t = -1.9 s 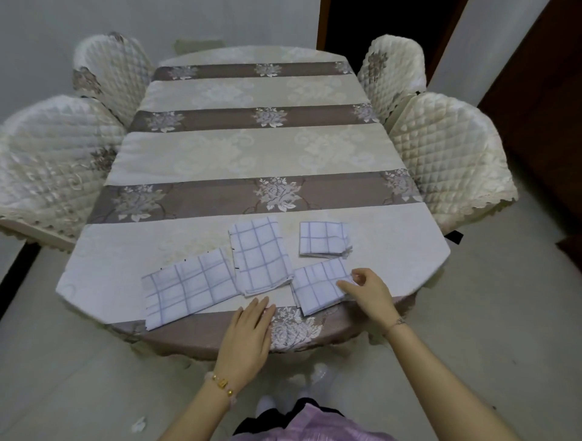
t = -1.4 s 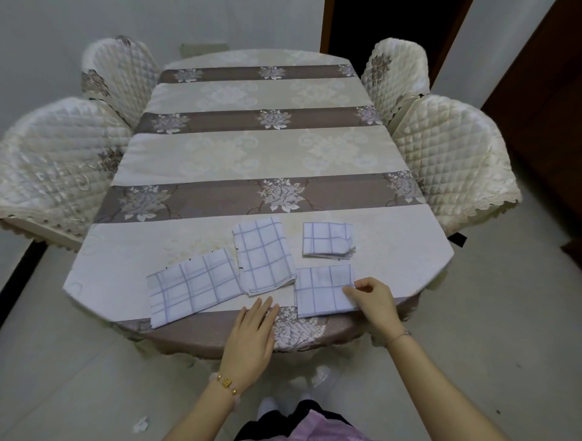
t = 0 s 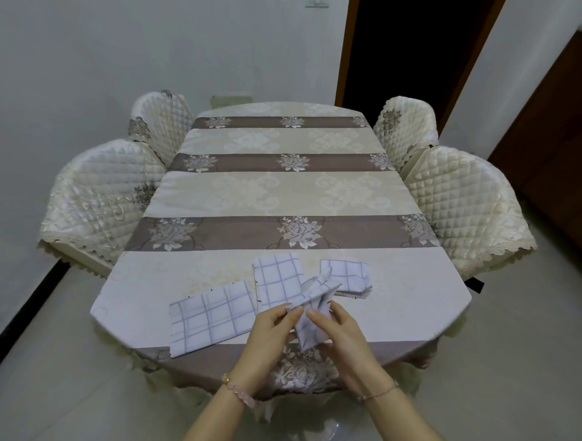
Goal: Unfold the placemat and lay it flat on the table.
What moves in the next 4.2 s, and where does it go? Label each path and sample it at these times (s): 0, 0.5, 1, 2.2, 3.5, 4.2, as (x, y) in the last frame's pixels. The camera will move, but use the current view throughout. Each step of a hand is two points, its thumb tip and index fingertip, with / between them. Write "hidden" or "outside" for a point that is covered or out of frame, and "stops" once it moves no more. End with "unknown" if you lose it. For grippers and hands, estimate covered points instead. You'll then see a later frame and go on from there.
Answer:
white grid-pattern placemat: (313, 307) (309, 300) (295, 333) (291, 328) (265, 331) (280, 326)
left hand: (300, 308)/(310, 319) (262, 316)/(261, 310) (270, 293)/(274, 294) (232, 280)/(233, 291) (303, 331)/(309, 329) (200, 251)/(203, 253)
right hand: (304, 312)/(306, 299) (342, 310)/(335, 305) (318, 275)/(310, 264) (339, 277)/(343, 294) (312, 328)/(303, 319) (358, 278)/(350, 280)

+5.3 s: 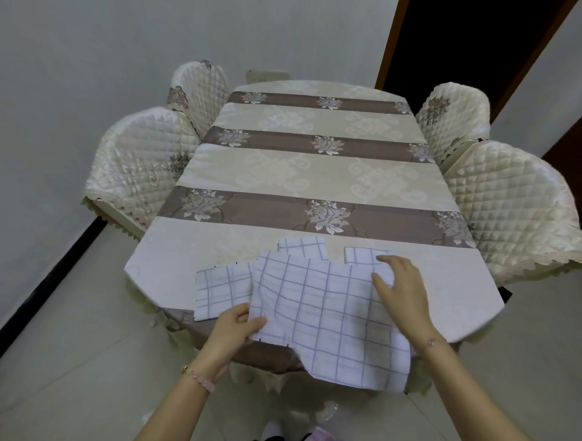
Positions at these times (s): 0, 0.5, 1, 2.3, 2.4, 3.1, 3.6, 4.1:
white grid-pattern placemat: (329, 316) (341, 308) (345, 307) (316, 328) (315, 328) (312, 314) (188, 354) outside
left hand: (265, 320)/(268, 316) (295, 294)/(289, 302) (299, 309)/(301, 303) (210, 292)/(208, 296) (212, 306)/(213, 305) (190, 283)/(192, 289) (2, 439)/(10, 433) outside
right hand: (375, 274)/(376, 258) (301, 322)/(302, 320) (306, 310)/(302, 320) (411, 265)/(405, 269) (412, 264)/(403, 273) (416, 280)/(413, 278) (274, 273)/(286, 282) (85, 282)/(83, 284)

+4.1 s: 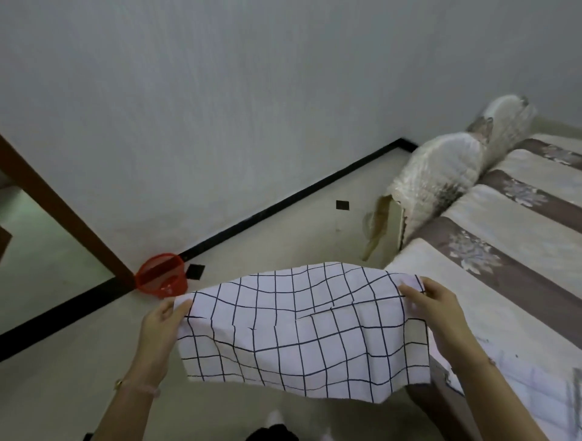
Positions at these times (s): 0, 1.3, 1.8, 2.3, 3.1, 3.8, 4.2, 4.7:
white grid-pattern placemat: (305, 329) (406, 161) (472, 191) (512, 255) (494, 285) (494, 284) (490, 285) (504, 302)
left hand: (189, 299)/(194, 296) (383, 85)/(386, 89) (509, 89)/(509, 93) outside/(578, 156) (541, 200)/(552, 202) (528, 219)/(519, 234) (546, 219)/(564, 236) (578, 223)/outside
right hand: (400, 286)/(396, 285) (500, 123)/(498, 122) (524, 179)/(525, 174) (545, 258)/(536, 271) (474, 274)/(481, 292) (507, 235)/(510, 239) (527, 263)/(546, 295) (526, 267)/(545, 299)

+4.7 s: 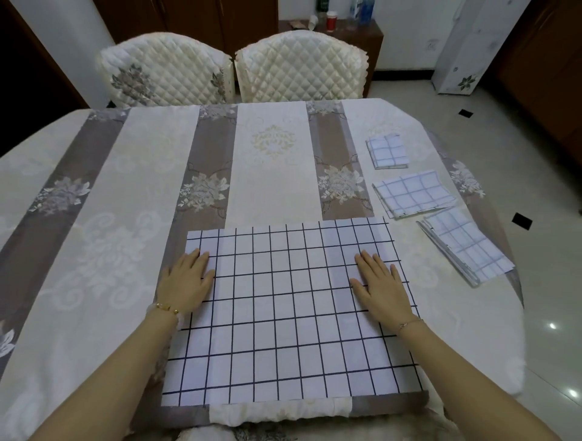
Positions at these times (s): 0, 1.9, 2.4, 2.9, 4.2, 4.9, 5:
white grid-pattern placemat: (467, 246) (467, 246) (467, 246) (467, 246) (526, 230) (507, 198) (518, 195)

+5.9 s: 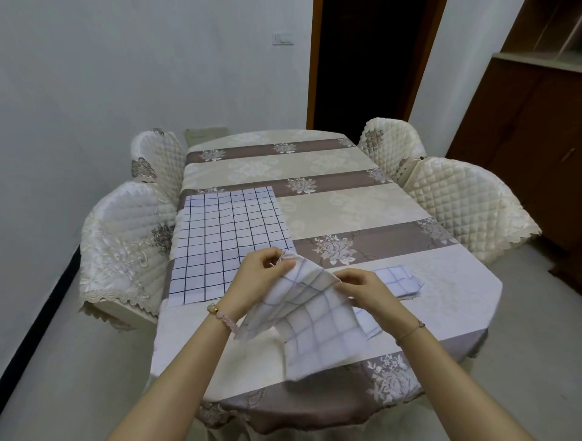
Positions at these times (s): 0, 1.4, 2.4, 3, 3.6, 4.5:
white grid-pattern placemat: (306, 314) (301, 303) (289, 311) (297, 351) (292, 353) (286, 345)
left hand: (292, 261)/(290, 268) (302, 286)/(309, 283) (212, 256)/(215, 256) (280, 325)/(280, 312) (293, 382)/(288, 364) (324, 347)/(322, 365)
right hand: (333, 285)/(325, 281) (305, 307)/(304, 286) (378, 271)/(363, 272) (355, 298)/(351, 305) (366, 388)/(364, 393) (362, 368)/(355, 357)

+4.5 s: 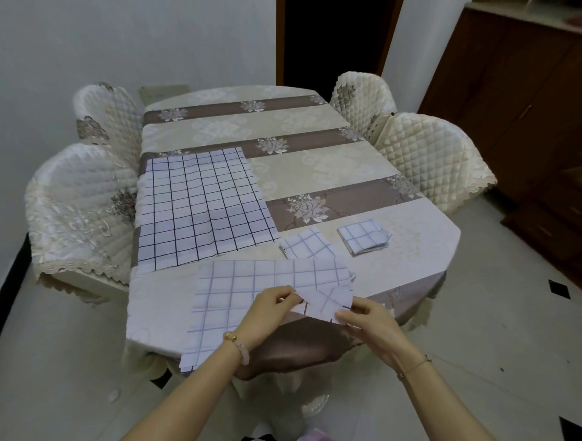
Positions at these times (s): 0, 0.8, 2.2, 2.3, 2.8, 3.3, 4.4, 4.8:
white grid-pattern placemat: (262, 298) (305, 239) (581, 406) outside outside (563, 177) (401, 126) (380, 149)
left hand: (298, 296)/(297, 312) (209, 185)/(213, 195) (504, 282)/(492, 296) (524, 270)/(514, 283) (558, 205)/(563, 208) (510, 137)/(514, 141) (394, 140)/(393, 142) (401, 185)/(413, 177)
right hand: (335, 312)/(328, 303) (423, 215)/(416, 218) outside outside outside outside (372, 81)/(371, 90) (330, 119)/(334, 120)

